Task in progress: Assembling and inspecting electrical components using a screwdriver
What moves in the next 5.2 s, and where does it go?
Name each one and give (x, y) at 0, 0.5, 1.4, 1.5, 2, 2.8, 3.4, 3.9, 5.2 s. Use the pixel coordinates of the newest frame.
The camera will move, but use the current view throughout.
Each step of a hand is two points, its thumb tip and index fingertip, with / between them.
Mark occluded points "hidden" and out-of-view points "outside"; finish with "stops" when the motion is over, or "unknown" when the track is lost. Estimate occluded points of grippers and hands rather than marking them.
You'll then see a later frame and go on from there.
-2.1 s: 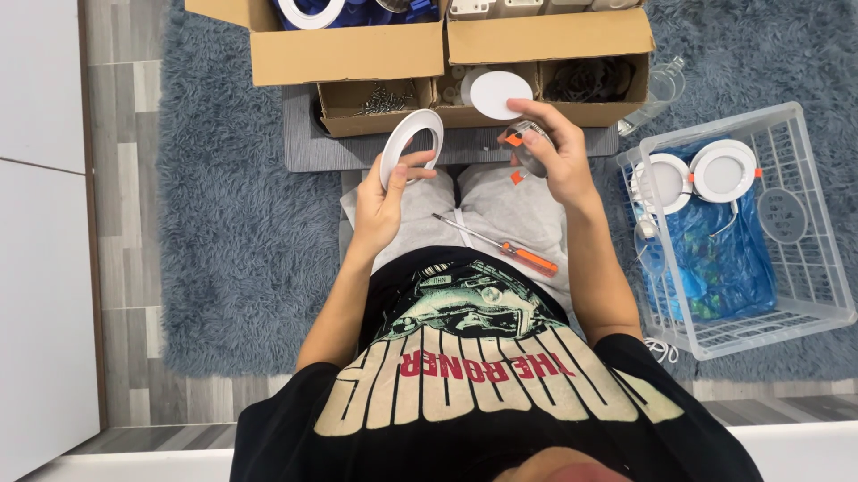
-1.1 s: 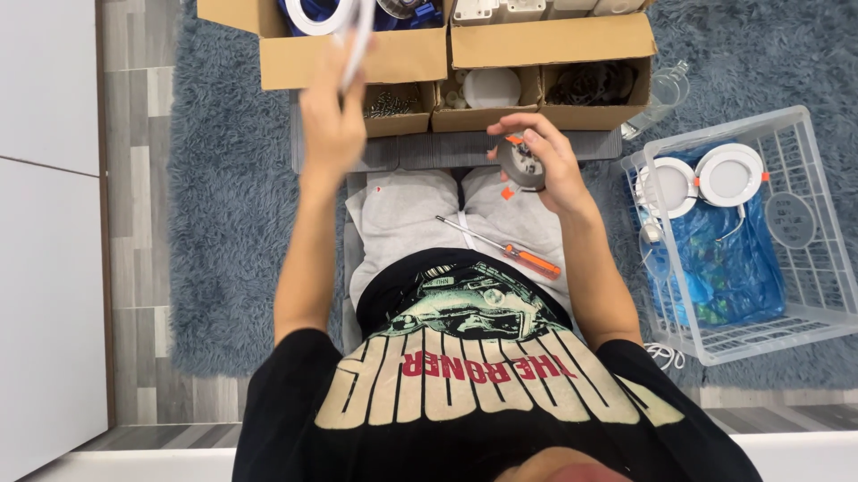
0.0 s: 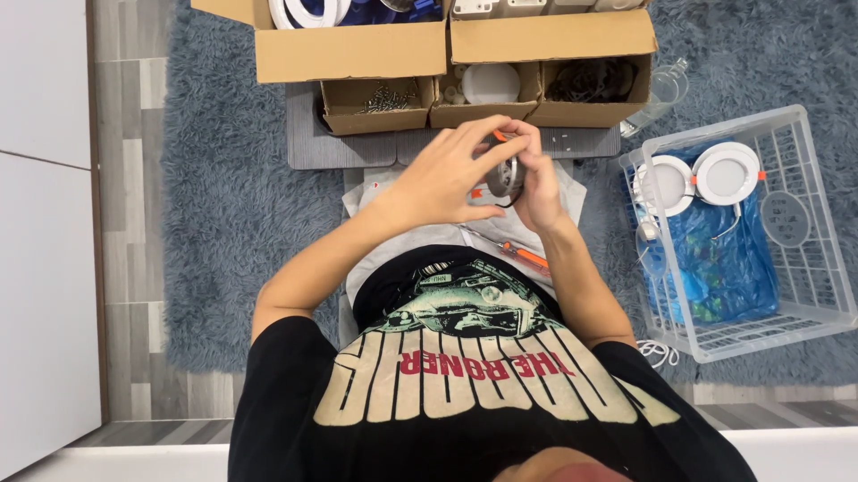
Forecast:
metal LED housing with orange clips: (504, 174) (497, 151) outside outside stops
white trim ring: (727, 173) (727, 173) (727, 173) (727, 173) (729, 173) (769, 161) (444, 210) (445, 217) (413, 188)
white diffuser disc: (727, 174) (727, 174) (727, 174) (727, 174) (729, 174) (765, 161) (444, 211) (454, 217) (424, 189)
left hand: (497, 214)/(522, 139) (500, 176)/(507, 130) (405, 25)/outside (421, 49)/(424, 9) (455, 166)/(460, 140) (467, 215)/(471, 195) (474, 240)/(442, 164) (490, 255)/(461, 172) (403, 180)/(424, 186)
right hand: (526, 151)/(508, 124) (543, 175)/(543, 130) (691, 185)/(711, 196) (674, 185)/(677, 200) (717, 175)/(739, 186) (757, 185)/(787, 169) (468, 215)/(471, 192) (487, 196)/(459, 184) (494, 204)/(473, 181)

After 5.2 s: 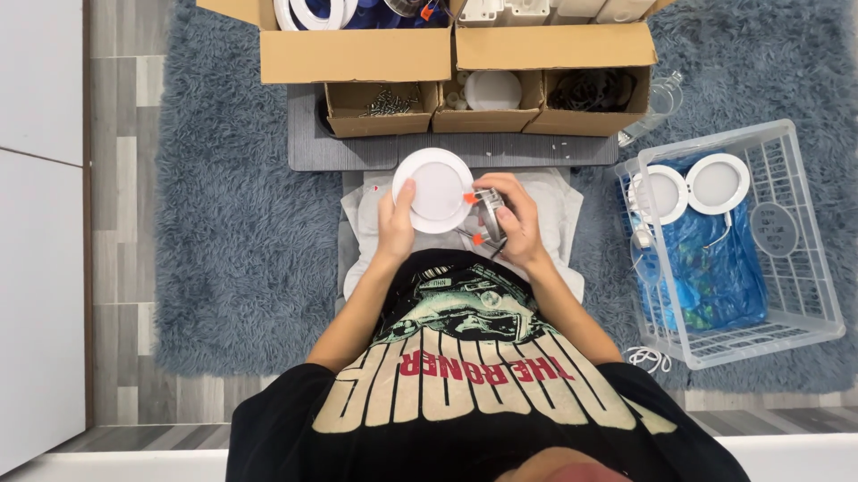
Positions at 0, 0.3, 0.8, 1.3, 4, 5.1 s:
white trim ring: (433, 190) (429, 183) (409, 123) (335, 10) (319, 26) (319, 26)
white diffuser disc: (434, 191) (432, 185) (485, 142) (492, 98) stops
metal LED housing with orange clips: (489, 217) (481, 228) (520, 195) (520, 149) hidden (420, 20)
white trim ring: (658, 194) (658, 194) (658, 194) (658, 194) (660, 190) (492, 222)
white diffuser disc: (658, 194) (658, 194) (658, 194) (658, 194) (660, 190) (486, 224)
left hand: (410, 182)/(430, 188) (410, 178)/(426, 188) (402, 141)/(411, 112) outside unknown
right hand: (501, 207)/(480, 184) (489, 224)/(464, 189) (532, 190)/(504, 146) (540, 128)/(520, 103) (680, 193)/(681, 202) (500, 238)/(521, 254)

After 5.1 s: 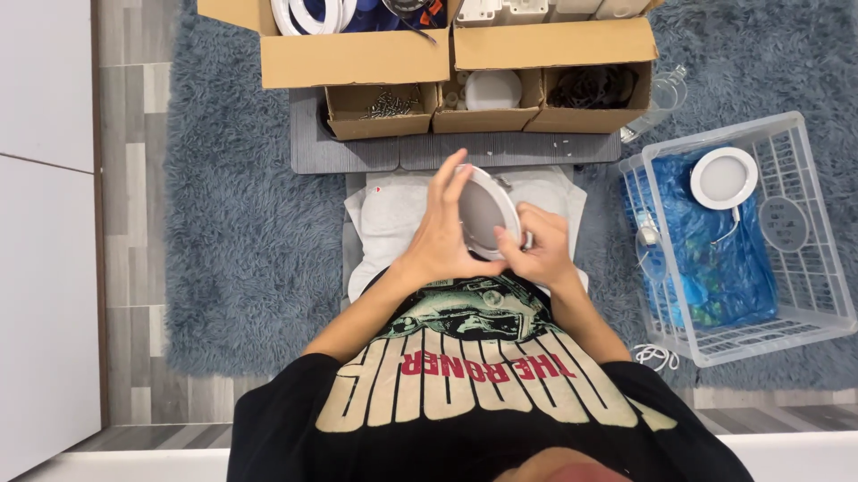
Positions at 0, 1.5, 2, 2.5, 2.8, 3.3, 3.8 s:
white trim ring: (487, 212) (475, 204) (474, 215) (471, 210) (466, 195) (469, 211) (453, 199)
white diffuser disc: (481, 214) hidden hidden hidden hidden hidden (458, 200)
grey metal LED housing: hidden (492, 219) (489, 211) (487, 216) (482, 221) (487, 215) (509, 200)
left hand: (512, 256)/(474, 165) (481, 241)/(484, 171) (503, 276)/(477, 171) (482, 246)/(477, 167) (470, 216)/(478, 168) (481, 256)/(471, 168) (429, 197)/(456, 182)
right hand: (496, 229)/(517, 245) (471, 248)/(486, 183) (488, 235)/(483, 174) (468, 254)/(485, 180) (462, 249)/(482, 183) (465, 250)/(486, 178) (490, 219)/(517, 160)

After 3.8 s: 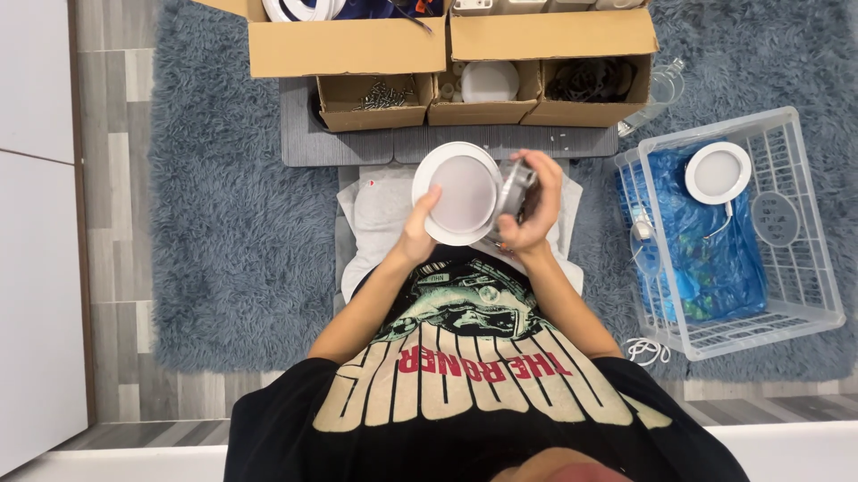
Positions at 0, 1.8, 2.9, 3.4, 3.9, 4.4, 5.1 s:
white trim ring: (457, 194) (315, 14) (311, 6) hidden hidden hidden hidden
white diffuser disc: (461, 194) (477, 76) stops
grey metal LED housing: (515, 195) (537, 174) (515, 115) hidden hidden hidden hidden
white trim ring: (717, 173) (717, 173) (717, 173) (717, 173) (720, 155) (719, 152) (775, 170)
white diffuser disc: (717, 173) (717, 173) (717, 173) (717, 173) (720, 156) (720, 153) (783, 174)
left hand: (433, 192)/(460, 176) (333, 5)/(317, 0) (499, 156)/(538, 80) unknown
right hand: (495, 215)/(523, 155) (547, 124)/(522, 100) (577, 156)/(578, 117) (757, 175)/(759, 171) (720, 165)/(710, 169) (718, 165)/(724, 172) (794, 216)/(820, 199)

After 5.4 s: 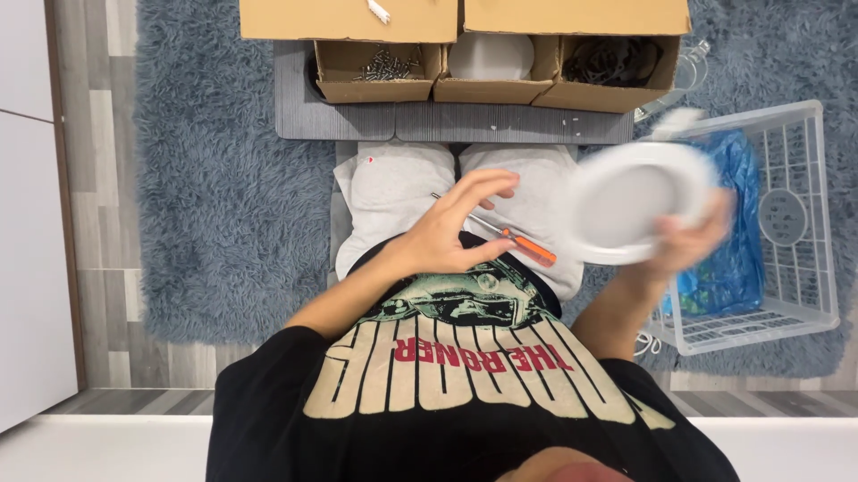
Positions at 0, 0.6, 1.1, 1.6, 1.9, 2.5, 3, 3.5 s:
white trim ring: (633, 202) (470, 199) (492, 209) (473, 201) (454, 194) (437, 130) (355, 7) outside
white diffuser disc: (629, 206) (466, 203) (488, 214) (467, 200) (459, 194) (460, 131) (516, 87) (497, 64)
metal LED housing with white cable: hidden hidden (502, 177) (494, 211) (508, 195) (522, 194) (562, 155) (536, 135)
left hand: (510, 246)/(516, 181) (492, 241)/(453, 146) (520, 267)/(484, 160) (496, 241)/(494, 155) (432, 197)/(462, 170) (425, 138)/(446, 126) (371, 33)/outside outside
right hand: (661, 208)/(690, 184) (492, 224)/(496, 220) (520, 209)/(484, 169) (465, 243)/(496, 176) (482, 225)/(510, 161) (556, 222)/(496, 144) (590, 162)/(546, 103) (564, 123)/(516, 83)

